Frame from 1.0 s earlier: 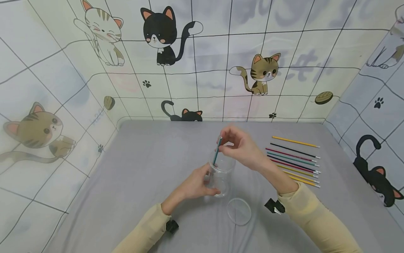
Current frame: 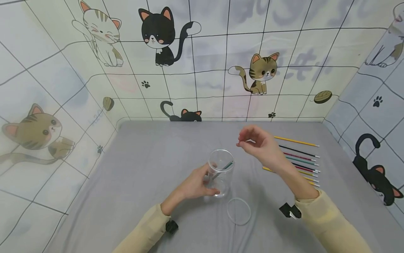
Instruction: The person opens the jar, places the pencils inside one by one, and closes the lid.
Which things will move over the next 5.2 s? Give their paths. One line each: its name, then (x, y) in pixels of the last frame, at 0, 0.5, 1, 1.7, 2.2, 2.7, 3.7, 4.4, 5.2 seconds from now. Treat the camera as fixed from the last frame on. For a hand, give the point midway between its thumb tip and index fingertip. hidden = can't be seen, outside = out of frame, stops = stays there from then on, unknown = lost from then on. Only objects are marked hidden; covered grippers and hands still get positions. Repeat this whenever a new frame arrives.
right hand: (243, 141) (253, 144) (263, 149) (275, 156) (282, 159) (282, 165) (273, 167) (269, 171) (279, 157)

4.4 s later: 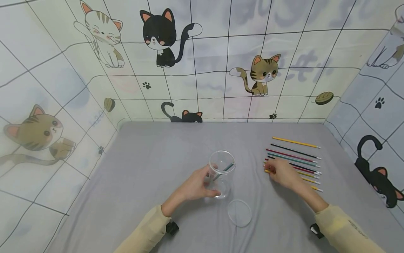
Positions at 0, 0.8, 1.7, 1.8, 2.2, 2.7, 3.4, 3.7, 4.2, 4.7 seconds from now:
yellow pencil: (293, 181) (294, 177) (290, 173) (290, 173) (287, 170) (282, 166) (275, 156) (273, 152) (269, 147) (265, 141)
right hand: (270, 172) (280, 159) (282, 152) (283, 151) (283, 149) (280, 143) (276, 133) (276, 129) (275, 123) (273, 115)

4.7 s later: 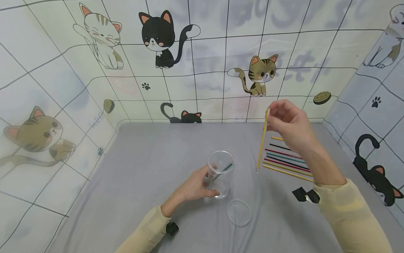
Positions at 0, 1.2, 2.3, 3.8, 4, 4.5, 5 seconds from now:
yellow pencil: (263, 141) (255, 128) (226, 144) (218, 164) (219, 166) (214, 170) (214, 170)
right hand: (270, 115) (270, 100) (237, 124) (220, 145) stops

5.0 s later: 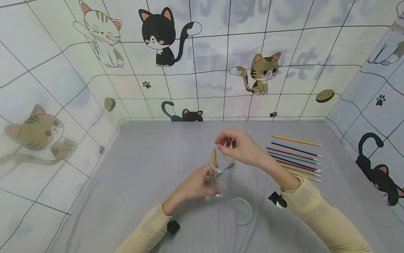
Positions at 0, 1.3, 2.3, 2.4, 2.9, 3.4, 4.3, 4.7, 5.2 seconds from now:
yellow pencil: (292, 174) (292, 174) (292, 174) (292, 174) (292, 174) (292, 174) (293, 174) (291, 170) (286, 162)
right hand: (221, 147) (268, 152) (282, 157) (282, 158) (281, 161) (276, 163) (272, 167) (274, 164) (277, 144)

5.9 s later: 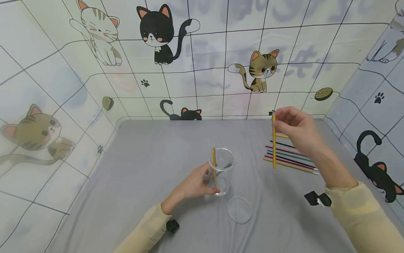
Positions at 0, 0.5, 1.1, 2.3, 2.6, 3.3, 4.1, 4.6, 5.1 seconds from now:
yellow pencil: (275, 142) (271, 135) (265, 131) (247, 120) (237, 131) (221, 155) (218, 165) stops
right hand: (275, 121) (275, 112) (272, 106) (261, 93) (248, 106) (226, 132) (226, 135) (244, 134) (269, 139)

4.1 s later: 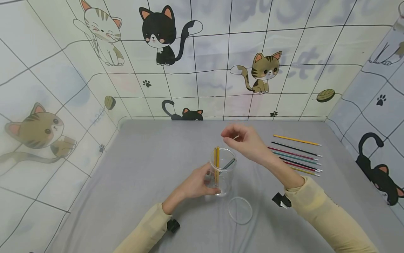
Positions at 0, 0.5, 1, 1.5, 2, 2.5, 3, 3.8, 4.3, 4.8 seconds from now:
right hand: (226, 139) (245, 137) (270, 143) (278, 148) (279, 154) (280, 156) (277, 158) (273, 159) stops

